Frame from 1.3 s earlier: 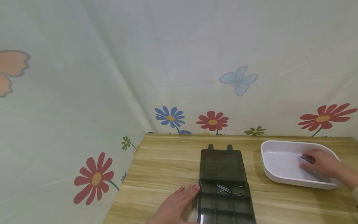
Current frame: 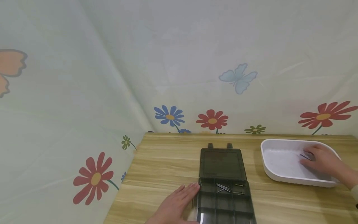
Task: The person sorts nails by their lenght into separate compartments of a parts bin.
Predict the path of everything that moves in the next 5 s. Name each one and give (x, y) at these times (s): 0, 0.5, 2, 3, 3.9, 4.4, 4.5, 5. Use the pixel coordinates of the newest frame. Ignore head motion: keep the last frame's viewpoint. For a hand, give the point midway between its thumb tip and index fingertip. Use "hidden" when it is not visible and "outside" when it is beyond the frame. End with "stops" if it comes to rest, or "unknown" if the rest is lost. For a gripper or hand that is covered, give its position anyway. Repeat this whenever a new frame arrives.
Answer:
long metal nail: (305, 157) (305, 156) (298, 157) (245, 163) (219, 185) (221, 185) stops
right hand: (297, 156) (297, 158) (292, 158) (241, 162) (216, 185) (217, 183) (219, 181) (230, 178)

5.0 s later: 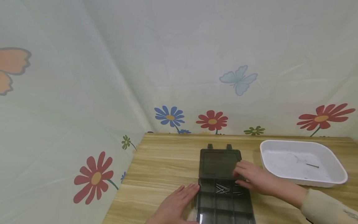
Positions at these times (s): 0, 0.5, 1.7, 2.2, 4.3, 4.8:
right hand: (230, 178) (241, 173) (278, 161) (289, 160) (302, 167) unknown

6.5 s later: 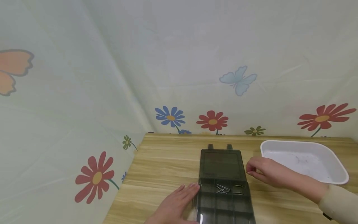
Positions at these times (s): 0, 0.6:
right hand: (243, 172) (234, 182)

